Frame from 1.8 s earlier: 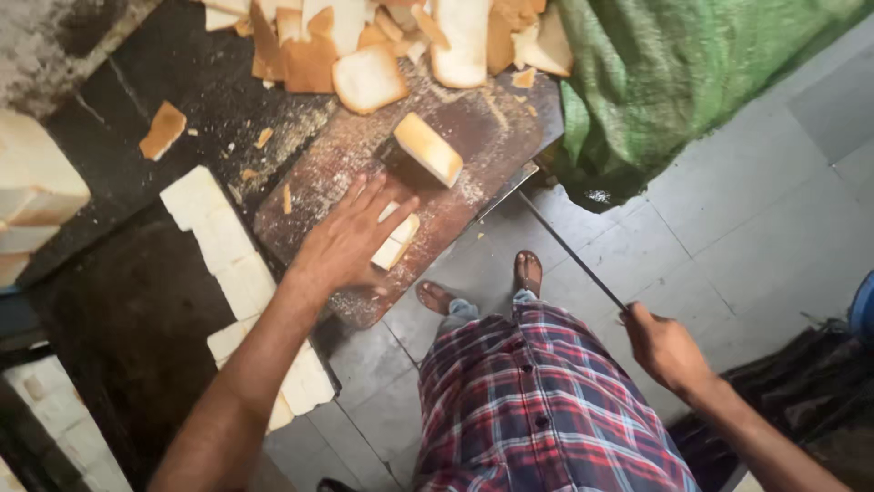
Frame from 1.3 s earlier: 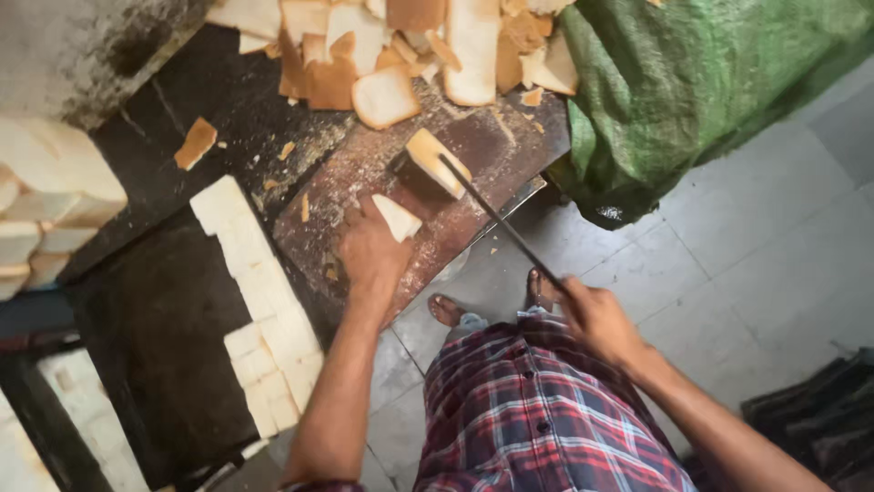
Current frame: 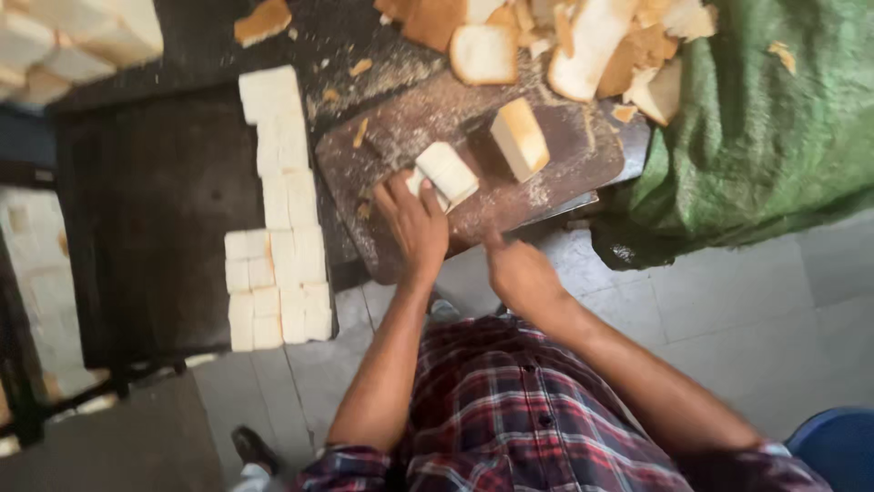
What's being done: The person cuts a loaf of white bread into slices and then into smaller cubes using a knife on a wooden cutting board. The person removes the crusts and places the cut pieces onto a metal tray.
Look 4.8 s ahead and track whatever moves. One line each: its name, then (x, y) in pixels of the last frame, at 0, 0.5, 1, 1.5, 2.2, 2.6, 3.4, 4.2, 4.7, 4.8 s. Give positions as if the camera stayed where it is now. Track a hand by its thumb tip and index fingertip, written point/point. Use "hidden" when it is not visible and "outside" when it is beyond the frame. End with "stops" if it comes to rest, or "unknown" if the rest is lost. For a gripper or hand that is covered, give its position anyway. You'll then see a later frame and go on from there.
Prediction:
long black knife: (467, 225) (471, 229) (487, 243) (526, 286) (580, 258) (588, 255) (594, 257) (628, 254) (635, 241) (633, 237)
bunch of white bread cubes: (442, 175) (433, 170) (438, 173) (444, 178) (458, 162) (318, 126) (244, 193) (237, 198) stops
left hand: (425, 183)/(408, 172) (472, 157)/(441, 115) (470, 159)/(443, 120) (481, 161)/(452, 120) (472, 185)/(463, 138) (329, 137)/(291, 102) (245, 164)/(239, 148) (433, 210)/(400, 154) (463, 201)/(457, 156) (463, 199)/(457, 156)
right hand: (501, 258)/(497, 227) (495, 249)/(491, 239) (518, 289)/(517, 270) (582, 353)/(586, 346) (603, 336)/(607, 336) (605, 333)/(611, 336) (595, 332)/(601, 345) (604, 330)/(602, 345) (612, 317)/(611, 334) (611, 316)/(609, 331)

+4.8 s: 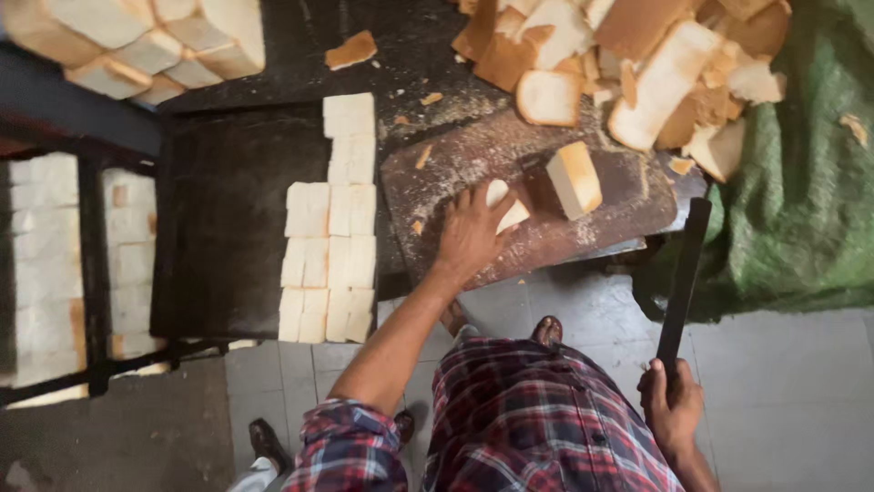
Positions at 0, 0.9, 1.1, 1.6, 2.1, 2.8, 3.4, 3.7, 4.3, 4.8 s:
long black knife: (684, 283) (689, 309) (680, 313) (686, 343) (661, 325) (681, 323) (770, 340) (728, 313) (557, 166) (571, 228)
bunch of white bread cubes: (504, 206) (298, 148) (311, 164) (313, 172) (321, 179) (321, 165) (311, 160) stops
bread block with golden edge: (574, 180) (574, 180) (574, 180) (574, 180) (574, 180) (574, 180) (594, 181) (570, 207) (552, 195) (562, 195)
left hand: (513, 230)/(510, 191) (307, 161)/(299, 125) (314, 180)/(320, 146) (305, 172)/(309, 138) (325, 164)/(322, 158) (330, 153)/(307, 122) (618, 216)/(594, 128) (584, 243)/(580, 163) (548, 191)/(518, 158) (553, 190)/(521, 159)
right hand: (657, 363)/(653, 378) (627, 373)/(622, 383) (619, 385)/(612, 395) (615, 404)/(608, 420) (598, 388)/(592, 399) (613, 386)/(605, 393) (695, 400)/(683, 405) (695, 367)/(689, 372) (579, 247)/(581, 239) (587, 318)/(600, 290)

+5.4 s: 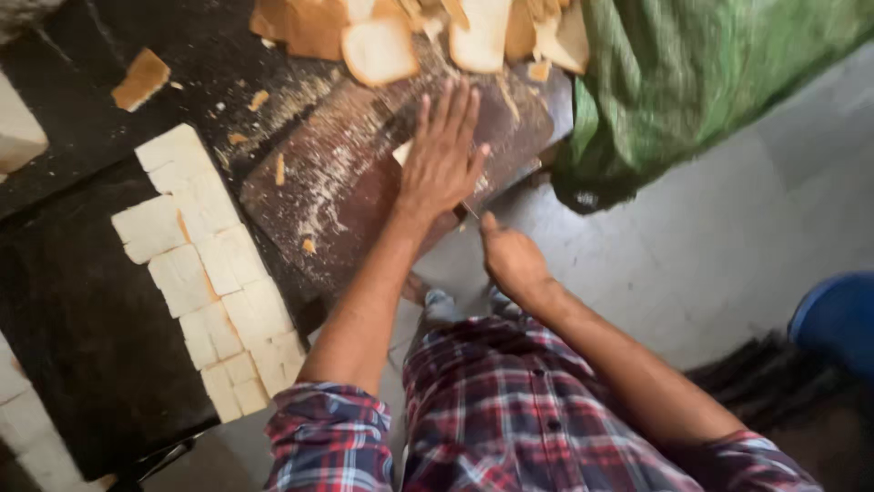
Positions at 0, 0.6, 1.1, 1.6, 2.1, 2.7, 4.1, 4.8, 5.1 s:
long black knife: (468, 209) (659, 281) (458, 156) (424, 175) (448, 210) (592, 276) (604, 215) (567, 239) (559, 242)
bread block with golden edge: (426, 159) (444, 192) (435, 168) (416, 158) (413, 166) (442, 151) (124, 189) (144, 202) (141, 205)
left hand: (488, 145)/(471, 91) (435, 207)/(466, 160) (433, 175)/(389, 143) (403, 170)/(379, 164) (423, 159)/(370, 137) (468, 147)/(420, 100) (148, 211)/(135, 171) (163, 229)/(159, 189) (159, 221)/(150, 184)
right hand: (494, 241)/(495, 236) (662, 365)/(667, 361) (513, 238)/(520, 233) (497, 243)/(491, 228) (476, 231)/(474, 221) (652, 337)/(651, 329) (587, 308)/(588, 319) (553, 327)/(556, 345) (548, 332)/(550, 347)

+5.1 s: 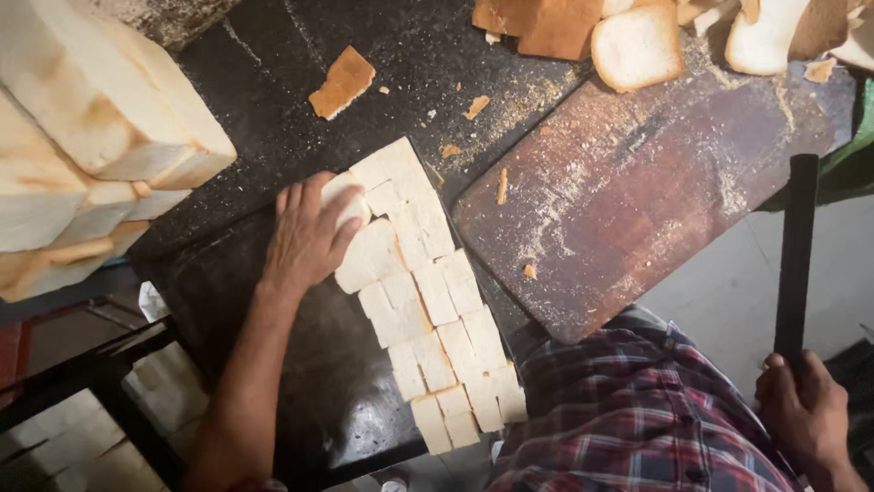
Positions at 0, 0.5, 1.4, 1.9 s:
long black knife: (796, 260) (792, 264) (648, 245) (638, 247)
left hand: (362, 220)/(355, 180) (271, 198)/(259, 156) (269, 220)/(227, 197) (166, 109)/(87, 79)
right hand: (776, 358)/(769, 372) (770, 364)/(768, 374) (687, 332)/(693, 331) (672, 325)/(678, 328)

